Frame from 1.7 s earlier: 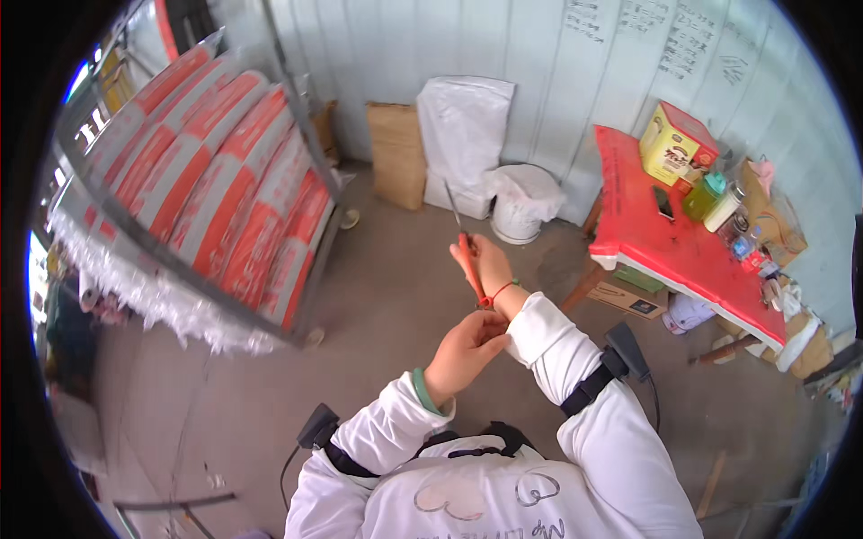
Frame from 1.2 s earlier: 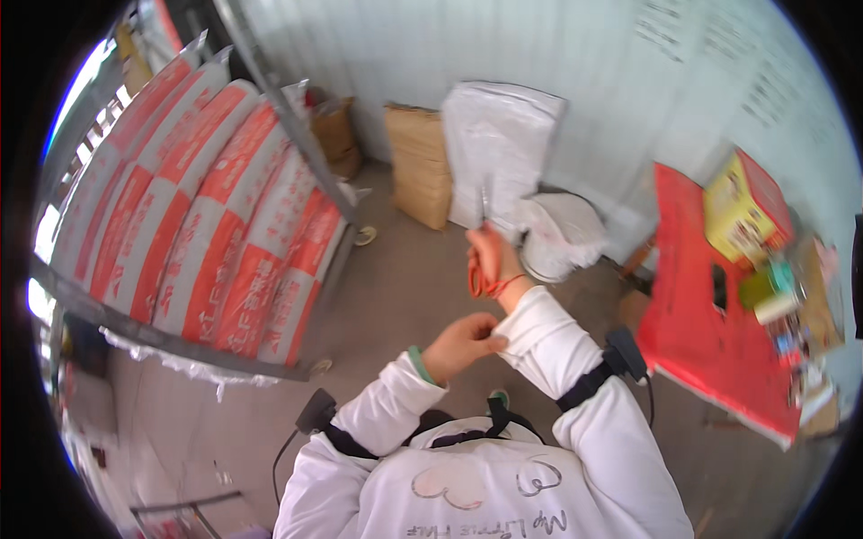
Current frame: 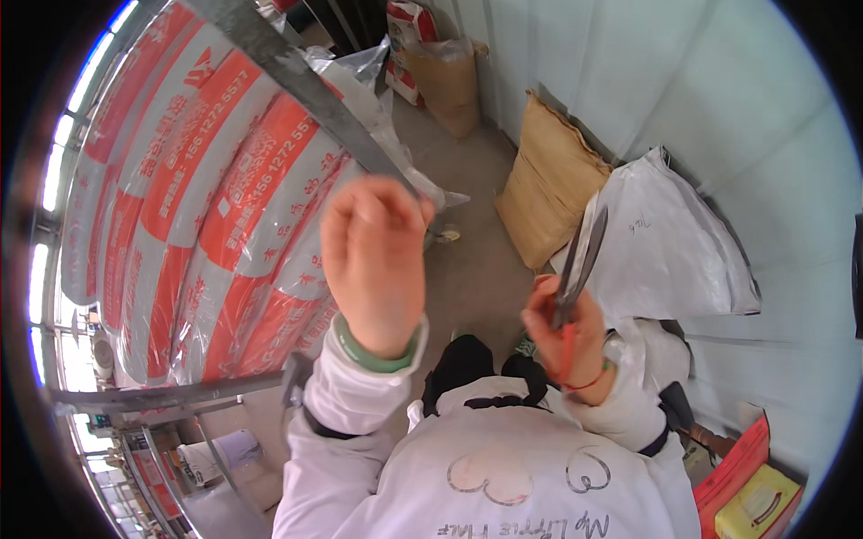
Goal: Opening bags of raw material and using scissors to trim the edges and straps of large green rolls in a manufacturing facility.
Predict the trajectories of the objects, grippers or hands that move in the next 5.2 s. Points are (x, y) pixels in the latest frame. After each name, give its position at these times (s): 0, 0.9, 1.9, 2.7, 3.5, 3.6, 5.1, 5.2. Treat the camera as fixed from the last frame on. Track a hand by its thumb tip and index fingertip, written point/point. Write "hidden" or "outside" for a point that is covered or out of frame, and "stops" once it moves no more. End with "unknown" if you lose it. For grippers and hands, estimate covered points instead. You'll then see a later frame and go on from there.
red-handled scissors: (565, 310) hidden hidden (583, 249) (643, 280) (642, 285) (681, 120) (673, 110)
left hand: (379, 212)/(391, 195) (428, 348)/(426, 345) (457, 284)/(451, 280) (459, 244)/(459, 241) (599, 136)/(620, 131) (599, 140)/(620, 137) (655, 204)/(664, 184) (655, 197)/(658, 177)
right hand: (520, 325)/(533, 297) (549, 351)/(553, 339) (607, 328)/(609, 321) (590, 265)/(591, 254) (618, 264)/(634, 266) (620, 270)/(635, 272) (660, 118)/(682, 107) (650, 106)/(673, 94)

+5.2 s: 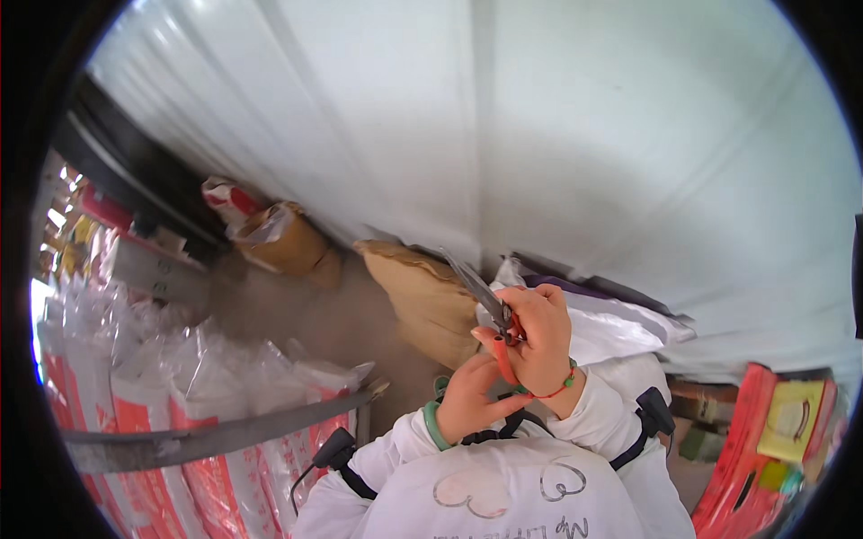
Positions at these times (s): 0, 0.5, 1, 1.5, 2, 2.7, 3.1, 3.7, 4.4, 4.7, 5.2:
red-handled scissors: (502, 321) (384, 267) (450, 299) (486, 332) (527, 349) (490, 324) (505, 360) (510, 369) (503, 371) (504, 371) (511, 374)
left hand: (525, 401)/(520, 372) (437, 348)/(443, 333) (441, 366)/(442, 357) (427, 307)/(429, 296) (414, 313)/(414, 300) (396, 301)/(395, 287) (442, 302)/(450, 284) (468, 300)/(472, 295) (431, 432)/(426, 433) (471, 429)/(465, 431) (457, 405)/(458, 406)
right hand: (471, 333)/(493, 299) (371, 281)/(383, 253) (440, 317)/(452, 297) (468, 327)/(486, 340) (509, 339)/(516, 350) (476, 325)/(495, 332) (495, 369)/(511, 368) (498, 379)/(516, 376) (493, 382)/(510, 374) (497, 384)/(511, 374) (500, 389)/(511, 377)

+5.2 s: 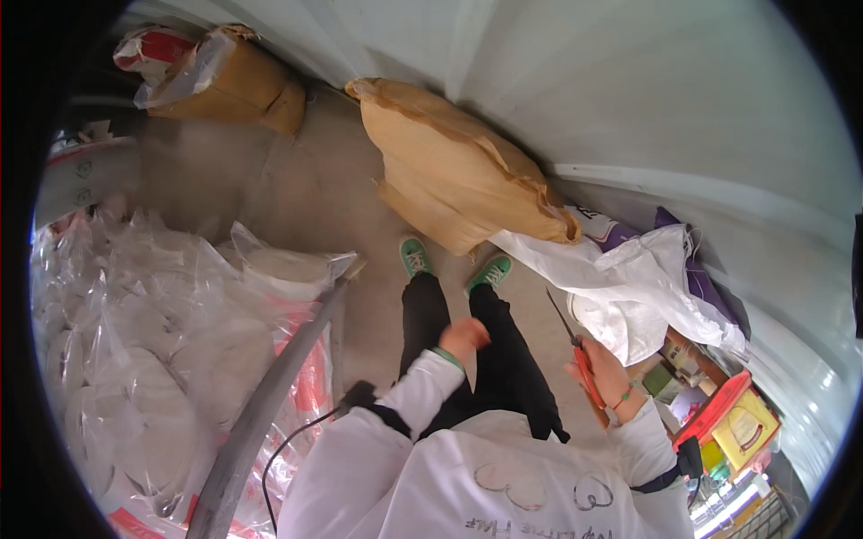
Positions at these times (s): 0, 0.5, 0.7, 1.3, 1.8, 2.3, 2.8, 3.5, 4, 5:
red-handled scissors: (577, 345) (559, 309) (555, 301) (557, 353) (545, 452) (557, 497) (527, 525) outside hidden hidden
left hand: (477, 340)/(478, 340) (487, 296)/(489, 285) (511, 244)/(517, 226) (518, 336)/(535, 314) (655, 457)/(674, 441) (608, 531)/(613, 534) (625, 528)/(624, 538) outside outside outside
right hand: (563, 366)/(574, 345) (547, 327)/(565, 317) (543, 319)/(562, 312) (555, 358)/(554, 360) (537, 460)/(536, 447) (557, 501)/(554, 492) (533, 525)/(523, 522) outside (422, 496)/(413, 491) (429, 534)/(424, 522)

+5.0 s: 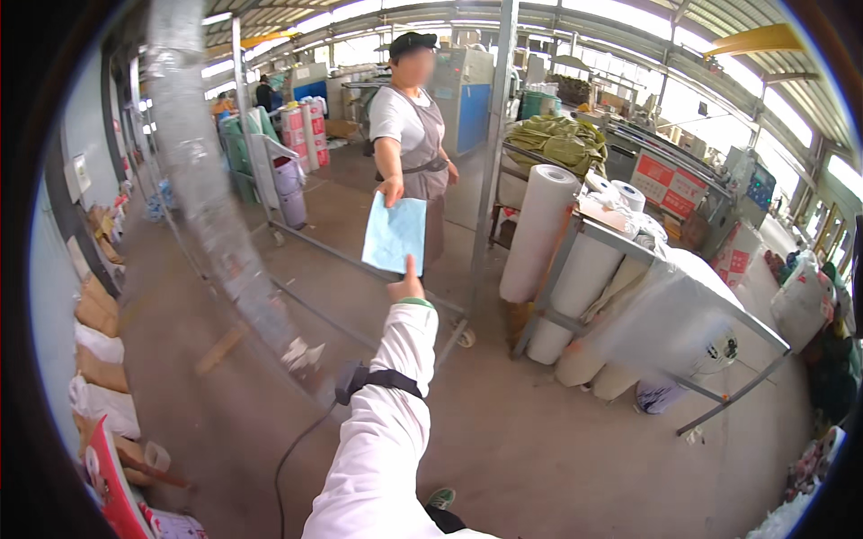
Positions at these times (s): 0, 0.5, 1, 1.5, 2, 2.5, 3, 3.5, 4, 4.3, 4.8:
light blue folded paper: (395, 234) (733, 410) hidden hidden hidden hidden hidden hidden hidden hidden hidden
left hand: (410, 254)/(401, 285) (629, 485)/(640, 480) unknown

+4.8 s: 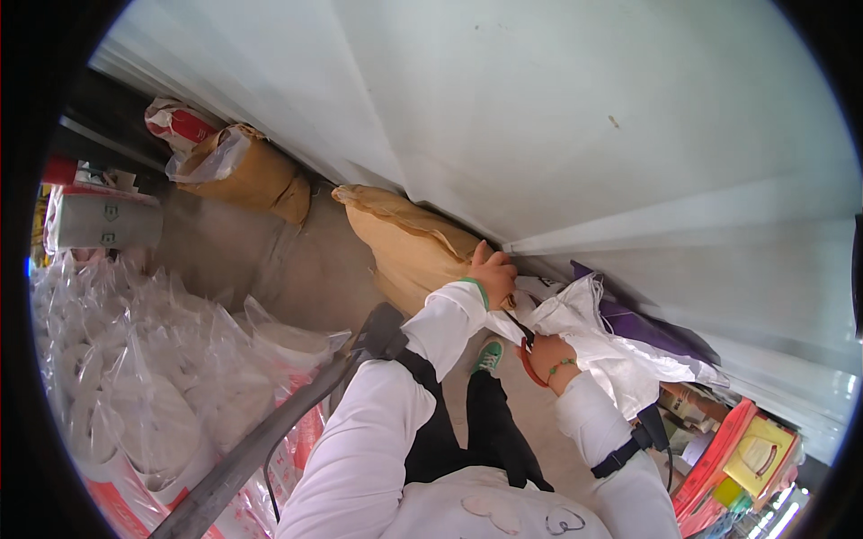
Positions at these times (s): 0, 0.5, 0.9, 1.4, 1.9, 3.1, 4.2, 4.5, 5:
red-handled scissors: (529, 337) (523, 340) (513, 333) (519, 401) (521, 456) (547, 536) outside stops
left hand: (505, 292)/(509, 288) (501, 291)/(510, 285) (484, 290)/(487, 286) (485, 287)/(486, 276) (520, 342)/(539, 331) (636, 472)/(658, 449) (652, 474)/(676, 449) (657, 489)/(680, 460) (661, 496)/(680, 463)
right hand: (515, 347)/(537, 345) (513, 344)/(529, 349) (507, 337)/(524, 342) (505, 406)/(523, 403) (509, 463)/(507, 455) outside/(527, 530) outside/(559, 535) stops

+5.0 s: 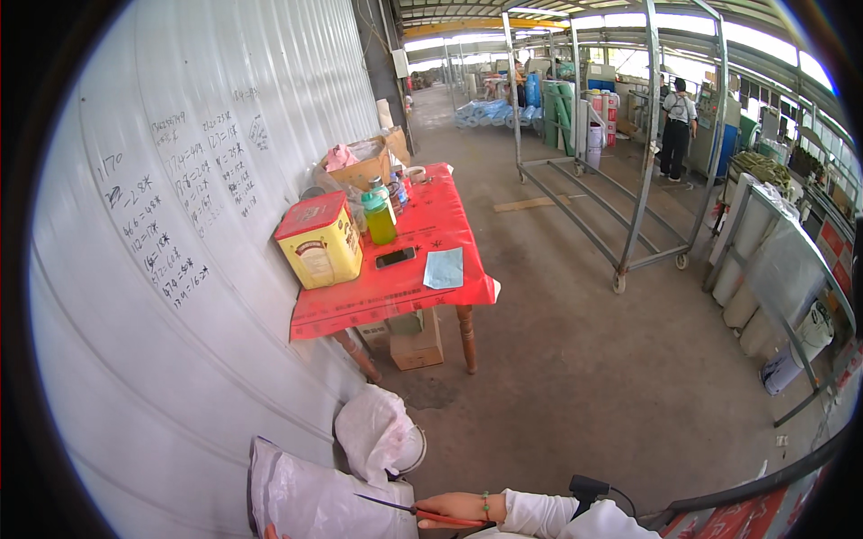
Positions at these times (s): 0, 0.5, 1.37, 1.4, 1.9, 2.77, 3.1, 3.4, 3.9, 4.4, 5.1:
red-handled scissors: (414, 509) (417, 506) (415, 505) (415, 505) (418, 497) (632, 403) (681, 368) (693, 345) (618, 278) (656, 261) (706, 217)
light blue folded paper: (444, 268) (444, 268) (444, 268) (444, 268) (444, 268) (444, 268) (444, 268) (444, 268) (401, 297) (443, 274) (667, 196)
left hand: (285, 533)/(271, 527) (282, 534)/(267, 525) outside/(260, 532) outside/(259, 532) (296, 534)/(276, 527) (508, 415)/(500, 396) (550, 377)/(553, 360) (526, 330)/(518, 313) (431, 325)/(434, 330) (452, 285)/(448, 287) (653, 213)/(657, 210)
right hand: (421, 525)/(414, 516) (422, 521)/(426, 514) (420, 518)/(420, 511) (420, 517)/(420, 511) (426, 512)/(420, 500) (640, 411)/(613, 404) (687, 377)/(666, 375) (697, 355)/(682, 344) (632, 275)/(619, 283) (654, 258)/(647, 264) (699, 216)/(699, 219)

